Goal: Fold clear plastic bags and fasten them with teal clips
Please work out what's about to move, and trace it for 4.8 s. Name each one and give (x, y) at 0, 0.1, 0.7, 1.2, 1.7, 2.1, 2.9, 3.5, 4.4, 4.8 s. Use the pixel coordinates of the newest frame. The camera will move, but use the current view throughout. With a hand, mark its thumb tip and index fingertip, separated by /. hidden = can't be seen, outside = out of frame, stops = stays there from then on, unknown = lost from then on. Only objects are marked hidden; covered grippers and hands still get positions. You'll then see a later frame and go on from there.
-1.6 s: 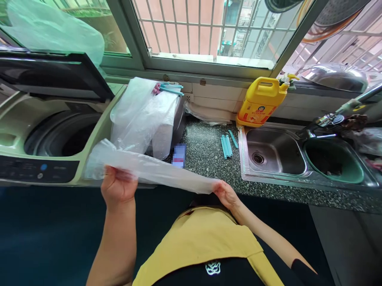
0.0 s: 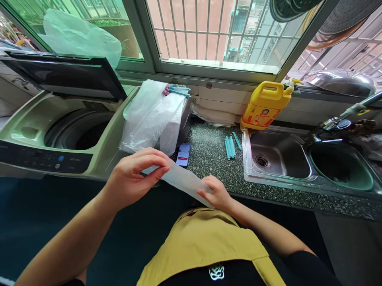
clear plastic bag: (180, 179) (182, 178) (181, 189) (185, 181) (200, 189) (194, 192) (214, 177) (220, 183) (215, 179) (214, 170)
left hand: (167, 171)/(172, 170) (163, 171)/(167, 170) (176, 192)/(179, 188) (169, 165)/(169, 167) (198, 181)/(198, 186) (192, 159)/(191, 161) (194, 164)/(195, 163) (188, 160)/(189, 157) (209, 172)/(209, 172) (199, 164)/(202, 159)
right hand: (197, 190)/(198, 189) (202, 189)/(200, 192) (190, 192)/(188, 196) (212, 196)/(210, 200) (203, 198)/(202, 190) (214, 197)/(216, 202) (225, 189)/(225, 194) (229, 195)/(228, 200) (227, 171)/(225, 174) (223, 171)/(222, 173)

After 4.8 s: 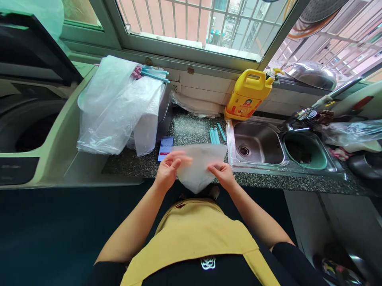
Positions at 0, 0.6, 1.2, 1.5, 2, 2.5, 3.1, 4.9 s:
clear plastic bag: (198, 165) (205, 154) (208, 156) (202, 159) (189, 181) (191, 177) (185, 166) (134, 151)
left hand: (181, 162)/(185, 155) (193, 187)/(200, 171) (181, 183)/(185, 186) (178, 199)/(179, 195) (185, 172)/(191, 153) (183, 162)/(185, 162) (162, 157)/(165, 153) (82, 109)/(72, 109)
right hand: (208, 166)/(207, 167) (219, 158)/(215, 160) (245, 147)/(237, 131) (229, 141)/(230, 144) (212, 172)/(213, 175) (222, 163)/(223, 163) (193, 164)/(197, 164) (195, 170)/(194, 172)

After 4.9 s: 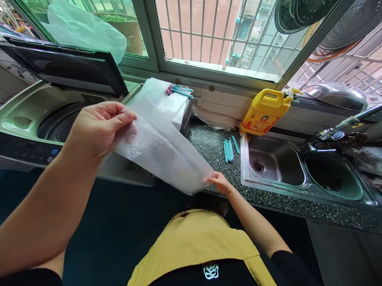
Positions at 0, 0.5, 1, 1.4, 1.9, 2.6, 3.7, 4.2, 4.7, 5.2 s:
clear plastic bag: (161, 151) (187, 164) (185, 174) (198, 189) (199, 179) (208, 176) (209, 184) (204, 178) (206, 172) (208, 164)
left hand: (137, 115)/(132, 115) (158, 152)/(149, 151) (149, 168)/(148, 164) (165, 168)/(164, 165) (205, 161)/(210, 158) (197, 174)/(198, 180) (192, 170)/(191, 175) (189, 163)/(188, 168) (195, 160)/(195, 156) (203, 162)/(202, 162)
right hand: (208, 177)/(206, 179) (231, 172)/(227, 174) (229, 179)/(232, 179) (241, 170)/(241, 163) (201, 181)/(206, 178) (224, 173)/(226, 171) (227, 173)/(225, 177) (215, 175)/(219, 172) (216, 170)/(217, 170) (216, 164)/(218, 168)

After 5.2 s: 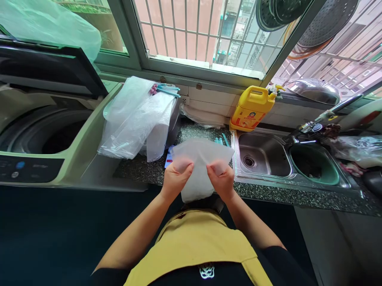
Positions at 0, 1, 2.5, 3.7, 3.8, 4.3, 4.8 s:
clear plastic bag: (199, 165) (201, 162) (162, 180) (184, 169) (186, 168) (193, 165) (191, 171)
left hand: (194, 163)/(193, 163) (195, 165)/(200, 161) (149, 175)/(157, 175) (179, 180)/(171, 167) (184, 177)/(179, 168) (190, 170)/(190, 175) (195, 179)/(193, 178)
right hand: (208, 165)/(210, 168) (203, 174)/(195, 163) (179, 160)/(176, 156) (191, 158)/(195, 161) (193, 157)/(196, 160) (201, 158)/(200, 147) (198, 152)/(205, 155)

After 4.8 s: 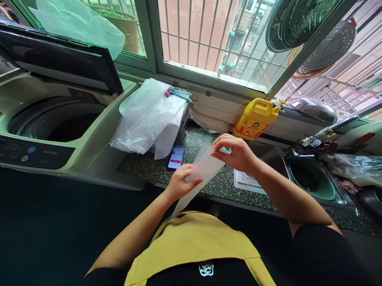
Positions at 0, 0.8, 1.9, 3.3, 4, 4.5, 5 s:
clear plastic bag: (200, 171) (202, 173) (200, 183) (185, 183) (198, 186) (200, 188) (207, 184)
left hand: (202, 179)/(199, 179) (177, 198)/(180, 202) (198, 172)/(200, 175) (177, 177)/(176, 182) (198, 180)/(197, 185) (197, 188)/(197, 188) (201, 196)/(207, 191)
right hand: (210, 153)/(216, 156) (226, 144)/(230, 148) (204, 174)/(206, 173) (205, 201)/(205, 202) (200, 180)/(202, 177) (208, 174)/(211, 179) (208, 172)/(211, 176)

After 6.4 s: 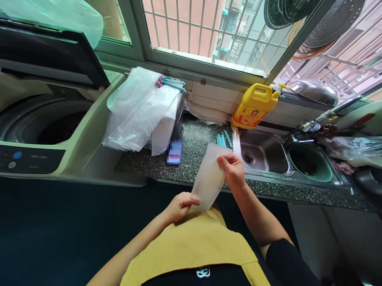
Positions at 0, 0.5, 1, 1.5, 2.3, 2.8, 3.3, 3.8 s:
clear plastic bag: (210, 176) (214, 171) (226, 162) (225, 160) (211, 158) (209, 156) (212, 157) (216, 159)
teal sealing clip: (229, 139) (229, 139) (229, 139) (229, 139) (228, 135) (226, 143) (225, 155) (223, 155)
left hand: (187, 204)/(199, 207) (190, 186)/(193, 182) (227, 163)/(223, 167) (227, 152)/(223, 158) (210, 156)/(214, 156) (212, 143)/(213, 149) (216, 145)/(213, 155) (214, 141)/(211, 157)
right hand: (218, 157)/(218, 159) (222, 157)/(221, 160) (230, 150)/(229, 146) (229, 148)/(227, 147) (228, 142)/(229, 141) (237, 144)/(232, 153) (234, 155)/(232, 163) (228, 161)/(226, 163)

